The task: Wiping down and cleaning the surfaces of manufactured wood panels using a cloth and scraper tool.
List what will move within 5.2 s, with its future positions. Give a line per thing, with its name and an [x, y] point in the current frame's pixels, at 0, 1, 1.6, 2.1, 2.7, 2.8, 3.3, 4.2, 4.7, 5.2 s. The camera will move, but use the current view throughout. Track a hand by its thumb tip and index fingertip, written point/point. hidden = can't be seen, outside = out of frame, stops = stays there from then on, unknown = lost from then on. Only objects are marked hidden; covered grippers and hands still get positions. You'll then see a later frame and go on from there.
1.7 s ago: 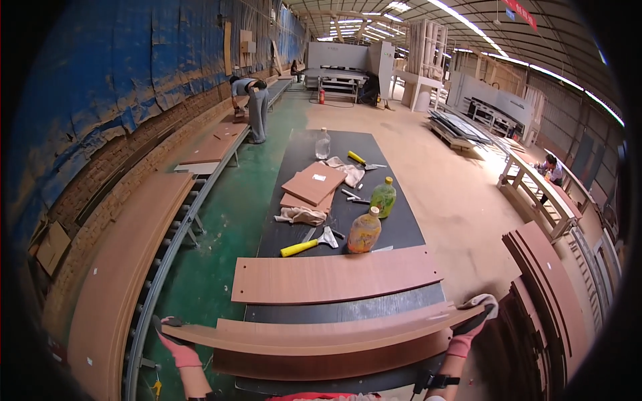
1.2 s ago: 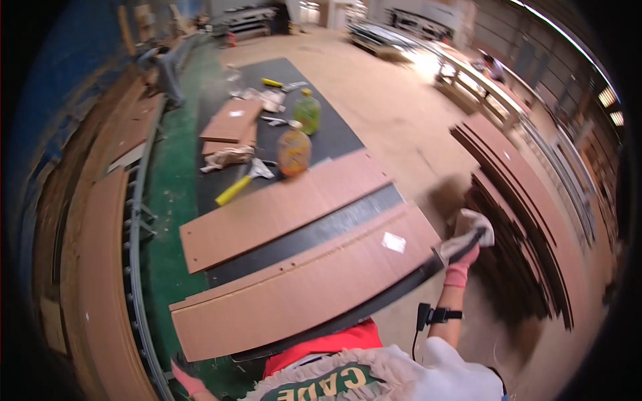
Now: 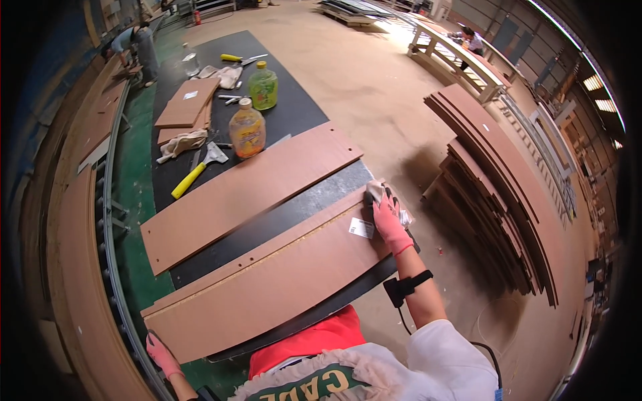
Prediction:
grooved wood panel with white label: [281, 285] [283, 281] [253, 299] [241, 302] [256, 298] [257, 294] [257, 293] [254, 293] [240, 302] [269, 291]
white wiping cloth: [386, 200] [409, 176] [200, 288] [193, 363] [158, 310] [147, 311] [147, 311] [162, 304] [217, 360] [190, 353]
left hand: [149, 334]/[150, 332] [153, 332]/[153, 331] [158, 345]/[166, 334] [161, 359]/[160, 341] [170, 345]/[168, 335] [171, 343]/[169, 334] [174, 346]/[168, 337] [173, 347]/[168, 337] [160, 353]/[165, 336] [156, 336]/[163, 332]
right hand: [369, 205]/[378, 196] [413, 163]/[412, 168] [208, 304]/[193, 283] [218, 378]/[197, 368] [174, 318]/[160, 299] [164, 321]/[150, 305] [170, 324]/[154, 307] [185, 317]/[166, 298] [245, 380]/[221, 369] [198, 380]/[185, 371]

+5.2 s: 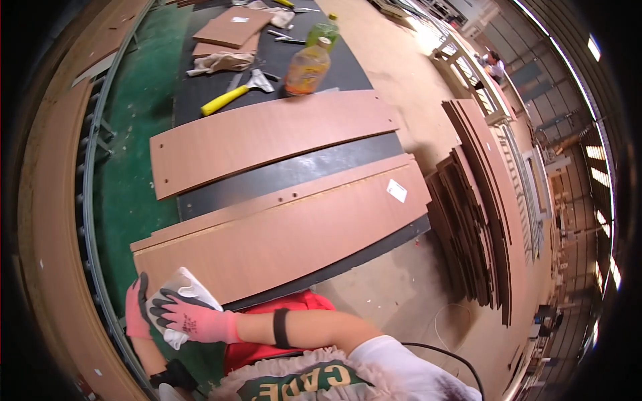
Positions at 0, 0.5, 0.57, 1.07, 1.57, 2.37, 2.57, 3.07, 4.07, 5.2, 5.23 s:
grooved wood panel with white label: [296, 239] [259, 240] [259, 237] [257, 229] [251, 239] [285, 236] stops
white wiping cloth: [184, 304] [228, 295] [203, 302] [199, 308] [276, 280] [394, 221] [387, 210] [339, 218] stops
small flat metal scraper blade: [235, 82] [235, 82] [235, 82] [235, 82] [235, 82] [235, 82] [235, 82] [235, 82] [161, 108] [199, 339] [196, 341]
left hand: [142, 279]/[149, 274] [149, 308]/[161, 281] [142, 311]/[158, 283] [142, 317]/[159, 284] [144, 308]/[152, 283] [140, 303]/[142, 301] [110, 302]/[114, 298] [198, 123]/[195, 114] [165, 115]/[161, 121] [141, 301]/[132, 287] [144, 302]/[136, 287]
right hand: [188, 337]/[173, 327] [254, 316]/[221, 305] [229, 322]/[196, 313] [229, 326]/[202, 319] [299, 301]/[274, 286] [390, 244]/[386, 219] [386, 235]/[391, 209] [322, 202]/[314, 154] [307, 200]/[299, 155] [199, 328]/[193, 318] [196, 330]/[190, 321]

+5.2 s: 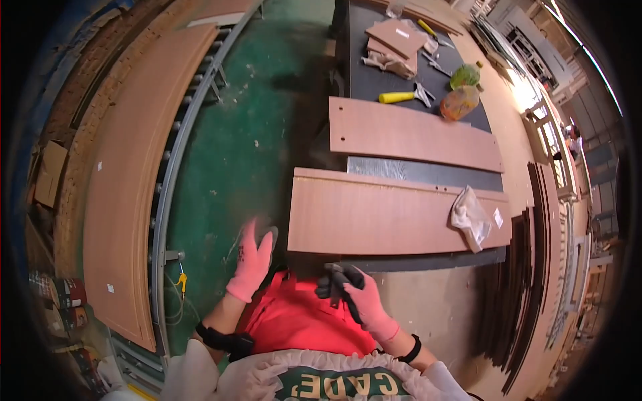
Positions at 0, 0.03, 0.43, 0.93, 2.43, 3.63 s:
grooved wood panel with white label: [406, 218] [406, 218] [400, 225] [401, 231] stops
small flat metal scraper blade: [334, 288] [328, 289] [298, 289] [290, 285] stops
left hand: [268, 237]/[260, 220] [269, 239]/[263, 222] [288, 231]/[294, 243] [287, 239]/[296, 250] stops
right hand: [341, 276]/[329, 267] [334, 278]/[323, 269] [302, 277]/[293, 268] [301, 267]/[290, 265] stops

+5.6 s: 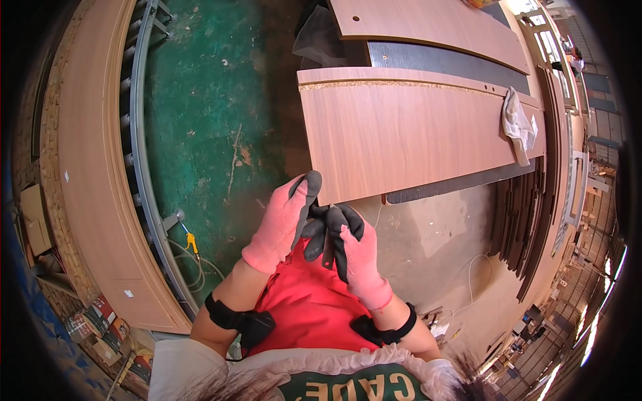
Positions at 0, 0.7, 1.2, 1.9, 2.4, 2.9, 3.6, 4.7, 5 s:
right hand: [337, 225]/[326, 209] [334, 223]/[326, 207] [334, 225]/[324, 209] [332, 225]/[325, 207] [322, 227]/[324, 214] [325, 227]/[329, 213] [318, 228]/[327, 218] [333, 229]/[322, 215] [328, 232]/[319, 216]

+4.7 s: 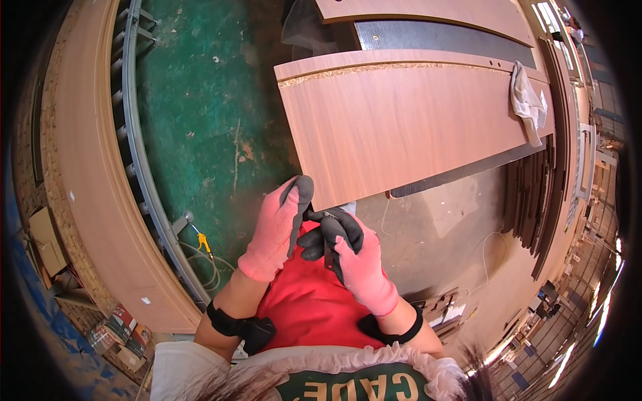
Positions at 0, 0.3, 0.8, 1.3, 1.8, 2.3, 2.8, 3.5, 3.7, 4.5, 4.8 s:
grooved wood panel with white label: [429, 125] [428, 124] [427, 124] [430, 125] [430, 125] [427, 123] [429, 127] [458, 115] [459, 109] [466, 109] [448, 117]
small flat metal scraper blade: [329, 251] [328, 250] [326, 248] [328, 256] [329, 253] [327, 249] hidden hidden hidden hidden outside
left hand: [299, 179]/[309, 194] [296, 177]/[307, 188] [296, 179]/[307, 189] [298, 181]/[313, 188] [296, 180]/[310, 182] [293, 178]/[309, 184] [295, 181]/[309, 188] [288, 180]/[307, 179] [295, 179]/[306, 171] [278, 132]/[265, 116] [246, 140]/[232, 146]
right hand: [333, 230]/[321, 215] [328, 233]/[318, 216] [326, 231]/[316, 215] [327, 231]/[315, 217] [326, 236]/[316, 216] [325, 233]/[317, 215] [323, 235]/[323, 216] [319, 220]/[324, 205] [354, 203]/[360, 189] [520, 63]/[511, 42] outside

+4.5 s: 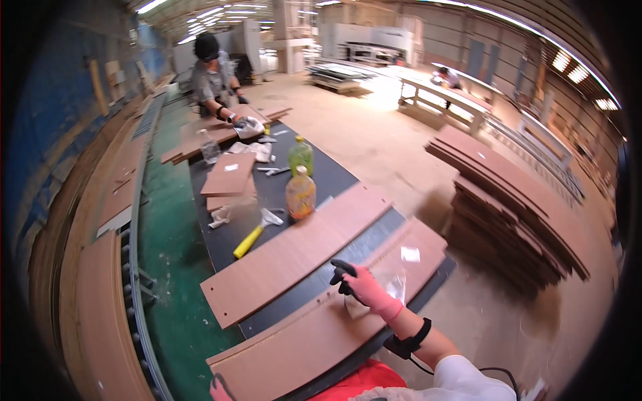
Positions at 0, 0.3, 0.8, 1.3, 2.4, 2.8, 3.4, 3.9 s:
grooved wood panel with white label: [339, 326] [344, 330] [343, 329] [349, 313] [302, 269] [298, 254] [309, 244] [309, 244]
white wiping cloth: [381, 296] [381, 296] [366, 287] [424, 253] [373, 249] [392, 223] [387, 277] [408, 226]
small flat metal scraper blade: hidden [286, 235] [274, 228] stops
left hand: [223, 382]/[219, 374] [216, 385]/[213, 387] [209, 383]/[216, 382] [199, 360]/[213, 360] [188, 321]/[187, 321] [200, 293]/[193, 288] [330, 305]/[319, 294] [327, 316]/[320, 304]
right hand: [340, 277]/[330, 265] [284, 243]/[283, 232] [371, 299]/[361, 274] [428, 270]/[433, 255] [381, 233]/[370, 240] [406, 209]/[392, 214] [397, 296]/[393, 280] [400, 241]/[404, 229]

